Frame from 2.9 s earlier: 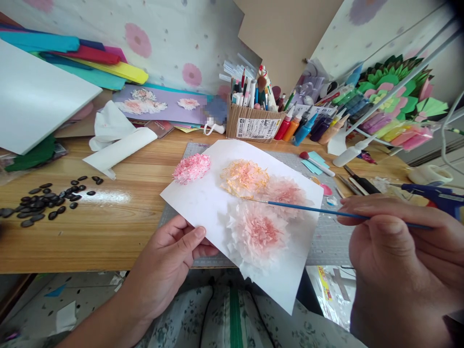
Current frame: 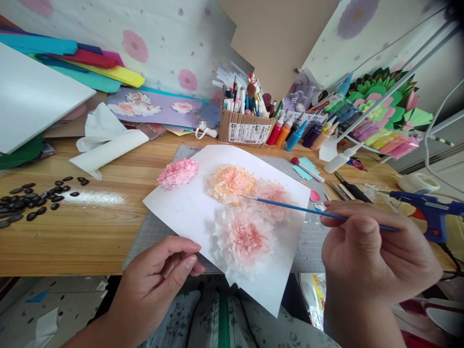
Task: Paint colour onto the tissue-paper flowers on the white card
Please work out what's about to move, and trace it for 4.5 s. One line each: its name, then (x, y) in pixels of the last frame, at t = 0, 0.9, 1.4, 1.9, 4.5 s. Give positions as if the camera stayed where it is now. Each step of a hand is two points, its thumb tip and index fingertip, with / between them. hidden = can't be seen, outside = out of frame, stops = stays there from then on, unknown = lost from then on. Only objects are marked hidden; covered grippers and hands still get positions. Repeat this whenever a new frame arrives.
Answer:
thin blue paintbrush: (316, 212) (316, 209) (314, 208) (324, 210) (317, 198)
left hand: (200, 254)/(198, 252) (190, 255)/(197, 253) stops
right hand: (354, 215)/(345, 215) (349, 210)/(344, 209) (348, 210)/(343, 211) (355, 211)/(349, 214) (344, 202)/(347, 195)

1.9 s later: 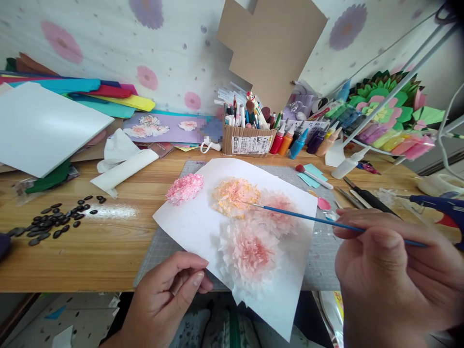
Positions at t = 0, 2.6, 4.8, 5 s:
thin blue paintbrush: (329, 222) (321, 209) hidden (334, 214)
right hand: (361, 223)/(356, 226) (350, 212)/(351, 206) unknown

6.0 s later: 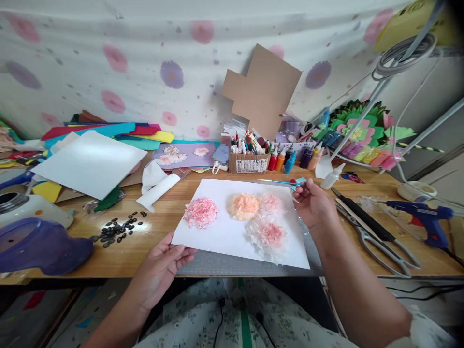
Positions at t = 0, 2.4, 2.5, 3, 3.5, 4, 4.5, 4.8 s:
thin blue paintbrush: (285, 183) (353, 217) (345, 212) (343, 209) (351, 212) (352, 213) (351, 215) (349, 210)
left hand: (190, 243)/(186, 233) (294, 308)/(299, 323) (316, 299)/(328, 301) (335, 283)/(331, 256) (329, 281)/(328, 260) (329, 279)/(327, 261) stops
right hand: (307, 177)/(300, 177) (363, 207)/(361, 202) (350, 202)/(348, 196) (343, 200)/(342, 206) (352, 204)/(351, 215) stops

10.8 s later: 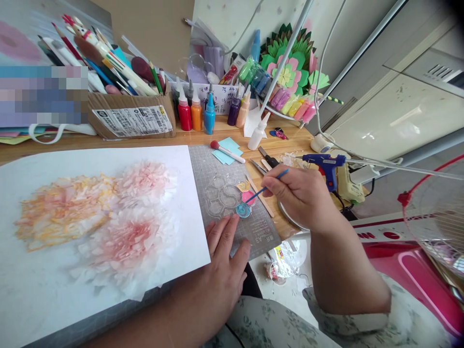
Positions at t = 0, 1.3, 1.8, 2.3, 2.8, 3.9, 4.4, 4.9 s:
thin blue paintbrush: (264, 189) (272, 192) (268, 199) (269, 193) (267, 189) (266, 194) (265, 197) (261, 192)

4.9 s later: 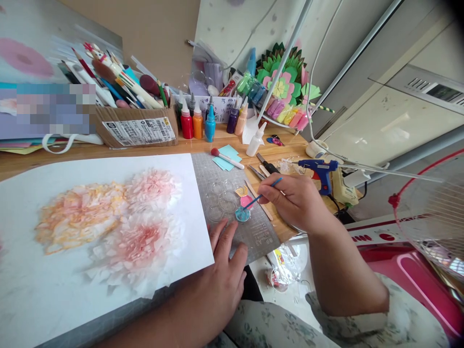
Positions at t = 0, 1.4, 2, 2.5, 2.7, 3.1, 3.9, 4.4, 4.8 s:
thin blue paintbrush: (260, 195) (263, 199) (265, 196) (267, 199) (264, 201) (262, 195) (262, 202) (265, 204) (262, 199)

